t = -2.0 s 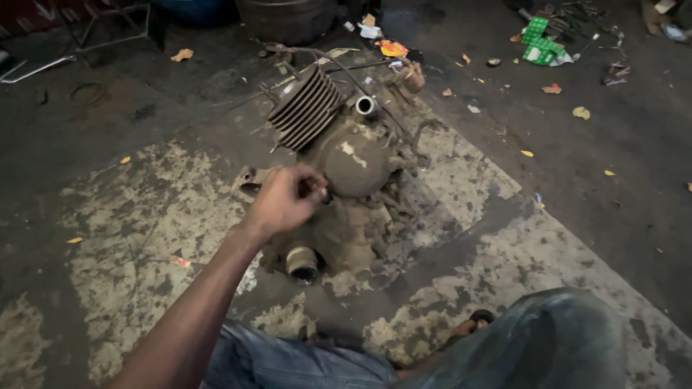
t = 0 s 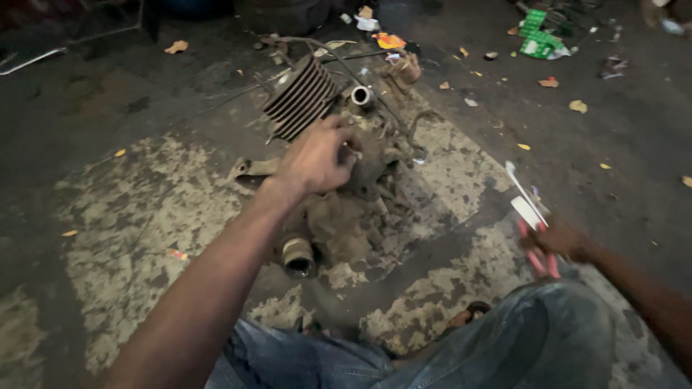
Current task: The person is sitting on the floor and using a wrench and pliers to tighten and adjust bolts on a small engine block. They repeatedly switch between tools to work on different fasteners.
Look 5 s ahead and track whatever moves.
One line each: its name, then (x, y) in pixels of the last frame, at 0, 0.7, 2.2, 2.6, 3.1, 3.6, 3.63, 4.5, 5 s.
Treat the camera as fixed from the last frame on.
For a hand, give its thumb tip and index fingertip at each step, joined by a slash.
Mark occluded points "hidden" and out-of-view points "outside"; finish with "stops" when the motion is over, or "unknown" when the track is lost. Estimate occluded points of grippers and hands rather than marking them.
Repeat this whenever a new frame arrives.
silver ring wrench: (527, 197) (439, 195) (443, 143) (447, 120) (448, 125) (443, 107) (442, 106) (438, 108) (428, 97)
red-handled pliers: (541, 255) (441, 224) (455, 197) stops
flat metal strip: (528, 214) hidden (429, 269) stops
green-handled screwdriver: hidden (480, 235) hidden hidden hidden (483, 189) stops
dirty finned engine block: (335, 173) (331, 168) (328, 166) (333, 163) (332, 160) (332, 159) (332, 159) stops
left hand: (348, 162)/(353, 149) (342, 167)/(344, 151) (374, 166)/(374, 109) (388, 167)/(383, 109) (387, 159)/(380, 109) (380, 159)/(381, 103) (381, 159)/(382, 103) (413, 139)/(386, 111) (408, 136)/(373, 94)
right hand: (524, 234)/(525, 243) (447, 202)/(451, 209) (414, 182)/(417, 170) (413, 137)/(413, 136) (416, 138)/(415, 136) (428, 119)/(431, 110) (427, 119)/(431, 111) (497, 94)/(485, 78) (476, 59)/(461, 65)

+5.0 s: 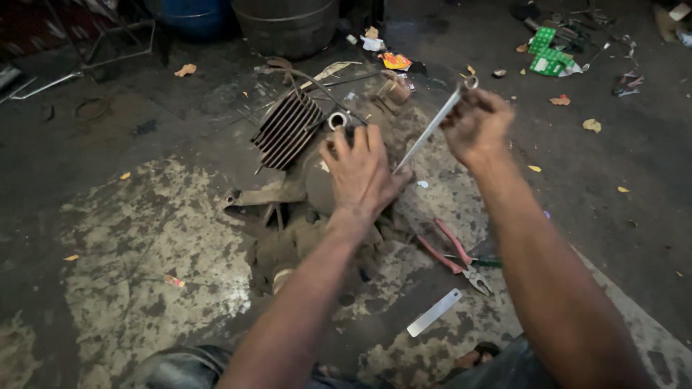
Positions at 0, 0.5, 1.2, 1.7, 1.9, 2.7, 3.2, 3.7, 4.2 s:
silver ring wrench: (432, 129) (432, 126) (415, 125) (388, 127) (414, 122) (448, 139) (456, 172) (456, 176) (426, 131)
left hand: (410, 172)/(373, 130) (409, 171)/(372, 135) (411, 174)/(379, 131) (404, 165)/(378, 136) (405, 187)/(378, 145) (391, 195)/(377, 140) (395, 196)/(378, 143) stops
right hand: (483, 91)/(467, 97) (479, 73)/(445, 78) (439, 41)/(415, 54) (389, 114)/(376, 124) (409, 116)/(403, 119) (434, 147)/(435, 145) (443, 169)/(446, 168) (445, 168)/(449, 170) (414, 139)/(413, 131)

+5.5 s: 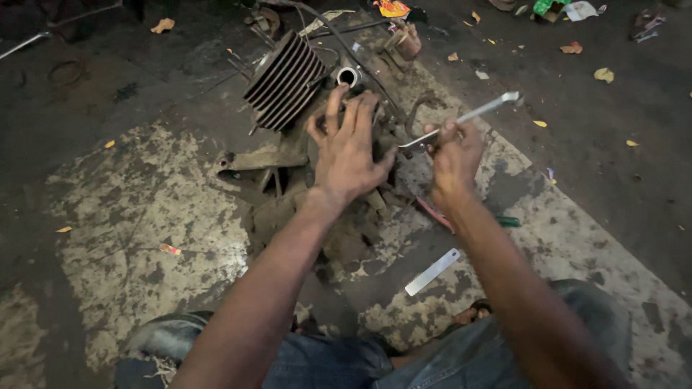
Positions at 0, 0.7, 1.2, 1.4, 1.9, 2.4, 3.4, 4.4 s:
silver ring wrench: (456, 122) (425, 86) (402, 146) (396, 148) (389, 165) (386, 169) (381, 177) (378, 176)
left hand: (393, 153)/(375, 96) (385, 169)/(384, 97) (377, 166)/(378, 97) (374, 167)/(378, 97) (371, 170)/(374, 100) (383, 163)/(374, 97) (389, 157)/(372, 98) (385, 171)/(369, 96)
right hand: (447, 122)/(445, 123) (426, 98)/(422, 95) (400, 154)/(407, 139) (400, 160)/(402, 143) (403, 162)/(398, 151) (396, 154)/(391, 143) (394, 157)/(390, 147) (394, 159)/(387, 141)

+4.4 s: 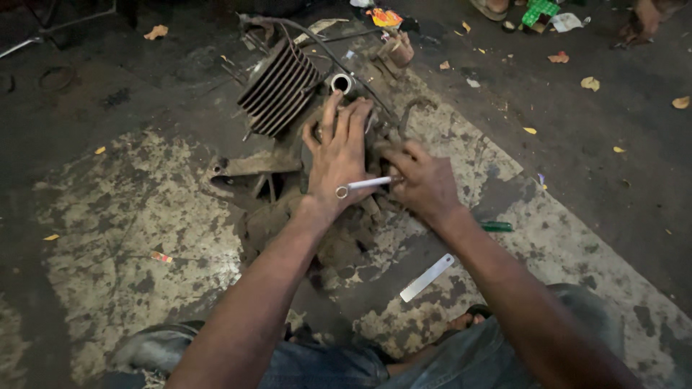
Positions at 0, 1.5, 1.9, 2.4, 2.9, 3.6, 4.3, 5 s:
left hand: (381, 177)/(365, 105) (380, 164)/(367, 105) (385, 163)/(368, 105) (384, 164)/(366, 106) (390, 168)/(366, 109) (385, 168)/(367, 107) (388, 168)/(368, 106) (382, 166)/(368, 107)
right hand: (389, 166)/(382, 149) (387, 162)/(393, 154) (388, 164)/(397, 152) (388, 161)/(390, 151) stops

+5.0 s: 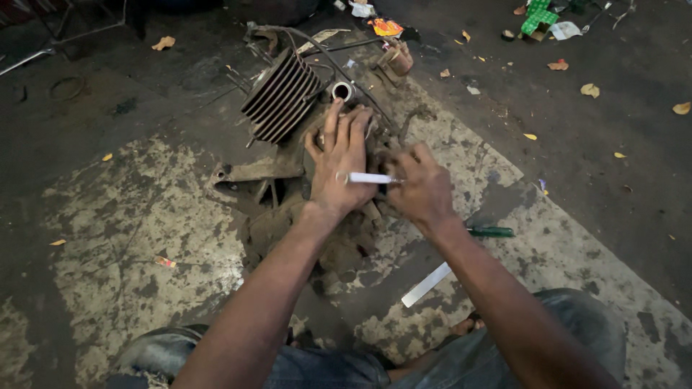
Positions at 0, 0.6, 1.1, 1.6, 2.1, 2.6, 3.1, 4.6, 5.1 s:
silver ring wrench: (374, 178) (388, 160) (383, 178) (384, 160) (397, 154) (398, 140) (463, 166) (398, 86) (380, 58)
left hand: (378, 170)/(364, 112) (374, 176)/(366, 111) (369, 170)/(364, 109) (371, 178)/(366, 111) (368, 178)/(366, 112) (376, 176)/(364, 111) (370, 174)/(362, 112) (326, 129)/(315, 93) (317, 133)/(337, 83)
right hand: (390, 165)/(387, 155) (390, 168)/(398, 153) (395, 174)/(387, 155) (390, 171)/(392, 154) (392, 179)/(397, 156) (386, 184)/(390, 165) (446, 184)/(446, 178) (397, 89)/(404, 74) (368, 71)/(379, 57)

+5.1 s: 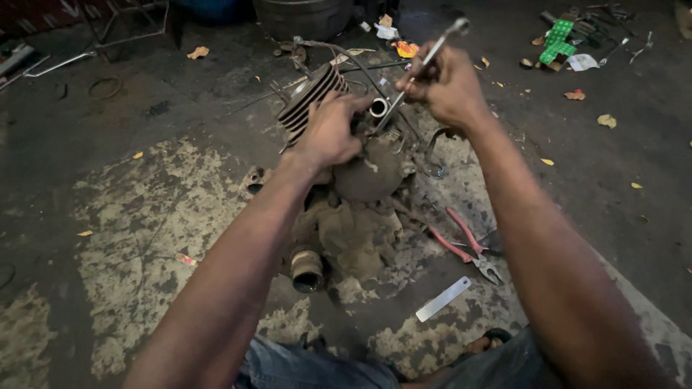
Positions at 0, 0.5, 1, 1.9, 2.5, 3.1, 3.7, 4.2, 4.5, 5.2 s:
silver ring wrench: (416, 76) (344, 79) (349, 68) (342, 80) (321, 98) (351, 70) (353, 67) (361, 63) (340, 71) (325, 77)
left hand: (352, 141)/(373, 96) (364, 145)/(352, 115) (367, 122)/(323, 75) (363, 131)/(346, 104) (366, 132)/(337, 103) (364, 145)/(348, 130) (363, 146)/(346, 133) (360, 146)/(345, 134) (360, 147)/(343, 126) (363, 142)/(327, 111)
right hand: (404, 86)/(416, 74) (351, 88)/(343, 66) (344, 75)/(337, 62) outside (280, 57)/(288, 71) outside/(344, 41) (338, 0)/(357, 49) outside/(363, 48) (309, 12)/(335, 55) (287, 22)/(313, 52)

